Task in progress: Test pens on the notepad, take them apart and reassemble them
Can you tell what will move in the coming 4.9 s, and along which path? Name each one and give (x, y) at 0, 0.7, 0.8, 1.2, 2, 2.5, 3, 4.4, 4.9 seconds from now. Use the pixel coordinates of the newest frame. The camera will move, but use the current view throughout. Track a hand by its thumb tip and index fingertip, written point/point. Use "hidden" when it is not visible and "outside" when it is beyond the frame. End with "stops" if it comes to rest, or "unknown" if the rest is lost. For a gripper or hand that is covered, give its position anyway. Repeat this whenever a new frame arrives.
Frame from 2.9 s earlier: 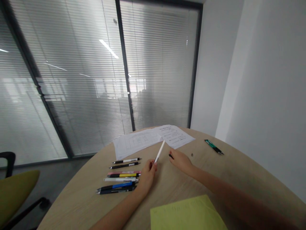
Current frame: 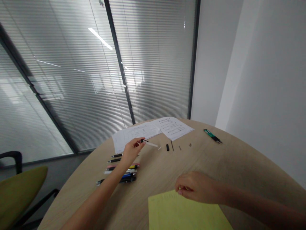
white pen barrel with black clicker: (150, 144) (172, 158) (172, 163) (165, 175) (161, 172) (164, 176) (167, 182) (156, 165) (162, 171)
black rubber pen grip: (168, 147) (168, 147) (168, 147) (168, 147) (168, 147) (168, 147) (168, 147) (168, 148) (173, 152)
small white plastic pen insert: (160, 148) (160, 148) (160, 148) (160, 148) (159, 150) (185, 169) (185, 176) hidden hidden
left hand: (145, 143)/(145, 140) (163, 164)/(160, 161) (163, 173)/(160, 169) (161, 182)/(165, 181) (155, 180)/(158, 179) (156, 183)/(160, 182) (157, 187)/(162, 187) (156, 173)/(157, 177) (157, 177)/(159, 177)
right hand: (181, 191)/(177, 196) (185, 160)/(179, 154) (184, 162)/(179, 158) (180, 176)/(174, 168) (161, 150)/(161, 151) (188, 170)/(186, 171) (185, 177)/(183, 179) (169, 152)/(168, 149) (176, 155)/(171, 152)

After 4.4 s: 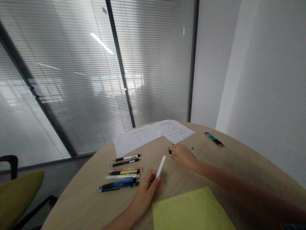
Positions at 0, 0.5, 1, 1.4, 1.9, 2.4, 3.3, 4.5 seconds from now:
white pen barrel with black clicker: (160, 169) (165, 175) (171, 181) (170, 184) (171, 185) (171, 191) (163, 177) (163, 178)
black rubber pen grip: (170, 151) (176, 155) (189, 173) (190, 178) (190, 180) (184, 188) (172, 171) (172, 170)
thin dark ink refill: (175, 148) (175, 148) (175, 148) (175, 148) (175, 148) (175, 148) (174, 149) (187, 165)
left hand: (160, 177)/(160, 182) (160, 182)/(162, 182) (162, 188)/(164, 186) (162, 189)/(165, 188) (164, 190)/(167, 189) (167, 196)/(170, 194) (161, 182)/(163, 186) (161, 182)/(163, 186)
right hand: (171, 155)/(170, 152) (179, 158)/(174, 155) (193, 175)/(186, 174) (195, 177)/(186, 179) (194, 180)/(186, 181) (188, 190)/(181, 191) (178, 150)/(174, 150) (194, 164)/(194, 167)

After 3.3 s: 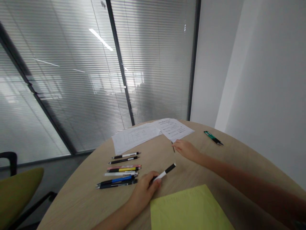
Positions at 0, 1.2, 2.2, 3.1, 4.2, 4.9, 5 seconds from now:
white pen barrel with black clicker: (162, 175) (161, 175) (163, 181) (156, 169) (163, 180) (165, 182) (165, 182)
black rubber pen grip: (170, 169) (170, 168) (174, 175) (159, 159) (174, 177) (176, 181) (176, 181)
thin dark ink refill: (173, 147) (186, 163) (186, 167) hidden hidden hidden hidden
small metal spring: (181, 149) (181, 149) (181, 149) (181, 149) (188, 174) (188, 179) (188, 179)
left hand: (159, 179)/(161, 184) (160, 179)/(161, 184) (160, 185)/(163, 184) (155, 174)/(158, 180) (159, 184)/(162, 182) stops
right hand: (177, 148)/(172, 148) (193, 162)/(192, 165) (196, 162)/(194, 165) (181, 150)/(184, 152) (195, 174)/(189, 170) (194, 180)/(187, 174) (194, 179)/(187, 175)

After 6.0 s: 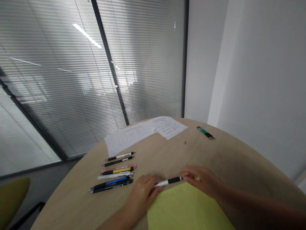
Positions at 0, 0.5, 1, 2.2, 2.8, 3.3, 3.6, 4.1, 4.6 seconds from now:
white pen barrel with black clicker: (163, 183) (158, 175) (160, 179) (164, 187) (168, 191) (168, 190) (168, 190) (168, 191) (169, 192)
black rubber pen grip: (174, 180) (166, 168) (170, 173) (175, 182) (179, 186) (179, 185) (179, 185) (180, 187) (181, 189)
small metal spring: (183, 178) (173, 162) (177, 169) hidden hidden hidden hidden hidden hidden
metal pen tip cone: (185, 142) (186, 141) (183, 160) (183, 179) (187, 184) (188, 182) (187, 182) (188, 184) (189, 186)
left hand: (160, 186)/(161, 187) (155, 180)/(158, 180) (157, 184)/(159, 183) (162, 189)/(162, 190) (166, 195)/(166, 194) (166, 195)/(167, 194) (166, 193)/(166, 193) (166, 195)/(167, 195) (166, 196)/(168, 195)
right hand: (184, 179)/(178, 176) (187, 142)/(184, 139) (183, 161)/(182, 160) (184, 181)/(183, 182) (182, 176)/(190, 193) (188, 185)/(188, 186) (187, 184)/(187, 185) (187, 185)/(190, 188) (189, 183)/(192, 191)

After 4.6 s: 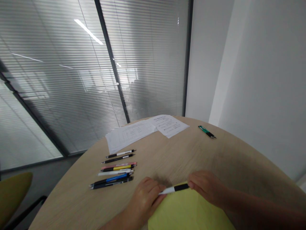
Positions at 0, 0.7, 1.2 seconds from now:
white pen barrel with black clicker: (169, 190) (168, 189) (173, 199)
black rubber pen grip: (181, 187) (181, 188) (183, 195)
right hand: (189, 181)/(192, 189) (188, 186)/(193, 195) (186, 196)/(181, 186)

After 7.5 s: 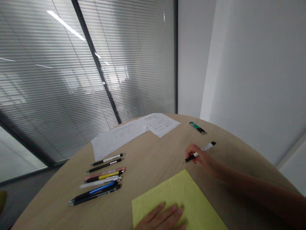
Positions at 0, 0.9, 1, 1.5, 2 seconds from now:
white pen barrel with black clicker: (202, 150) (204, 142) (208, 142) stops
black rubber pen grip: (190, 158) (208, 161) (209, 159) stops
metal pen tip cone: (185, 161) (211, 168) stops
left hand: outside/(184, 227) outside/(161, 184) outside/(157, 181) (156, 228)/(158, 182) (155, 229)/(157, 183)
right hand: (191, 145)/(188, 158) (199, 132)/(202, 142) (204, 127)/(209, 143) (208, 123)/(213, 142) (207, 123)/(214, 139)

